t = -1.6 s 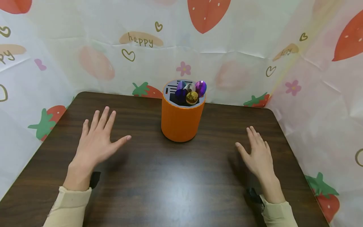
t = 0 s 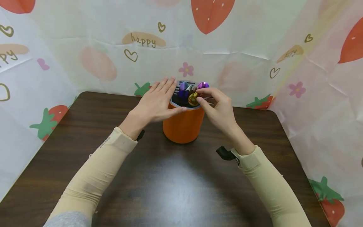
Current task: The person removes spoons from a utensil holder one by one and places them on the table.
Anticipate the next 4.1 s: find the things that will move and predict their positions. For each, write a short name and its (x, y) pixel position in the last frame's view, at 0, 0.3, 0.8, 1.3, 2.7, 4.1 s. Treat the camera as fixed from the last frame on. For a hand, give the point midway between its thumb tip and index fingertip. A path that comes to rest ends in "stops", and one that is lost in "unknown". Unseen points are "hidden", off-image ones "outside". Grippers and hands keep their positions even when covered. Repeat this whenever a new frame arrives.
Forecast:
gold spoon: (193, 100) (193, 99) (193, 99) (195, 96) (228, 91) (218, 141)
right hand: (194, 97) (193, 96) (194, 97) (196, 94) (245, 78) (220, 114)

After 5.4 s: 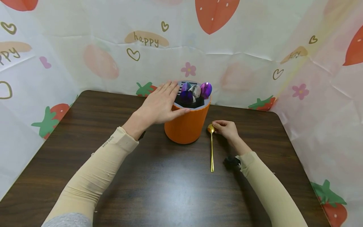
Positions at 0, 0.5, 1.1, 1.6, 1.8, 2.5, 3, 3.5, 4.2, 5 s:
iridescent magenta spoon with blue handle: (206, 90) (206, 90) (206, 90) (206, 90) (206, 90) (206, 90) (206, 90) (205, 90) (206, 90) (212, 85)
right hand: (208, 122) (206, 124) (207, 124) (210, 119) (211, 114) (213, 93) (207, 90) (204, 89) (206, 89) (212, 83)

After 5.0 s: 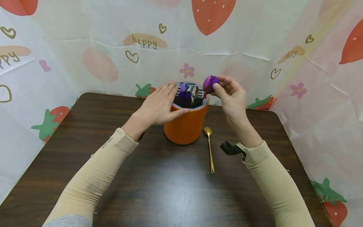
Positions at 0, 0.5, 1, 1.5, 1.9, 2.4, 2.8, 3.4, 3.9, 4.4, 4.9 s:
iridescent magenta spoon with blue handle: (210, 86) (215, 84) (225, 82) (242, 82) (250, 95) (239, 118) (231, 132) (225, 140) (222, 142) (220, 145) (220, 147)
right hand: (210, 83) (219, 77) (235, 71) (258, 70) (263, 80) (247, 98) (234, 109) (223, 116) (219, 119) (216, 123) (214, 125)

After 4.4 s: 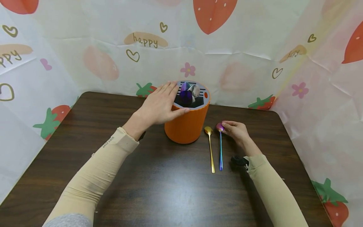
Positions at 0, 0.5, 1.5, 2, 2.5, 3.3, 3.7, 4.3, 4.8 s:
right hand: (217, 123) (215, 124) (217, 125) (221, 113) (215, 98) (188, 96) (185, 96) (186, 96) (189, 92)

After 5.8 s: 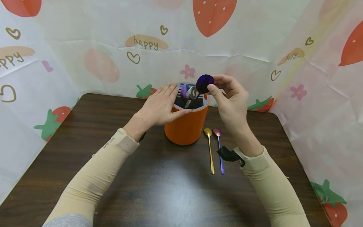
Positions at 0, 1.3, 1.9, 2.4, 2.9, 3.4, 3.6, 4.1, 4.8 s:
dark purple spoon: (203, 86) (243, 95) (242, 121) (240, 137) (237, 143) (232, 146) (231, 147) stops
right hand: (206, 84) (250, 85) (247, 105) (241, 115) (235, 120) (229, 124) (227, 126) stops

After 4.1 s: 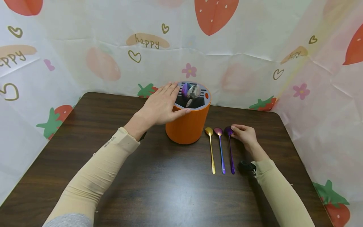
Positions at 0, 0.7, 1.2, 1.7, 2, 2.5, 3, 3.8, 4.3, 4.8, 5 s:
right hand: (226, 126) (226, 127) (228, 127) (228, 113) (222, 104) (200, 100) (189, 102) (188, 104) (189, 102) (194, 98) (196, 96)

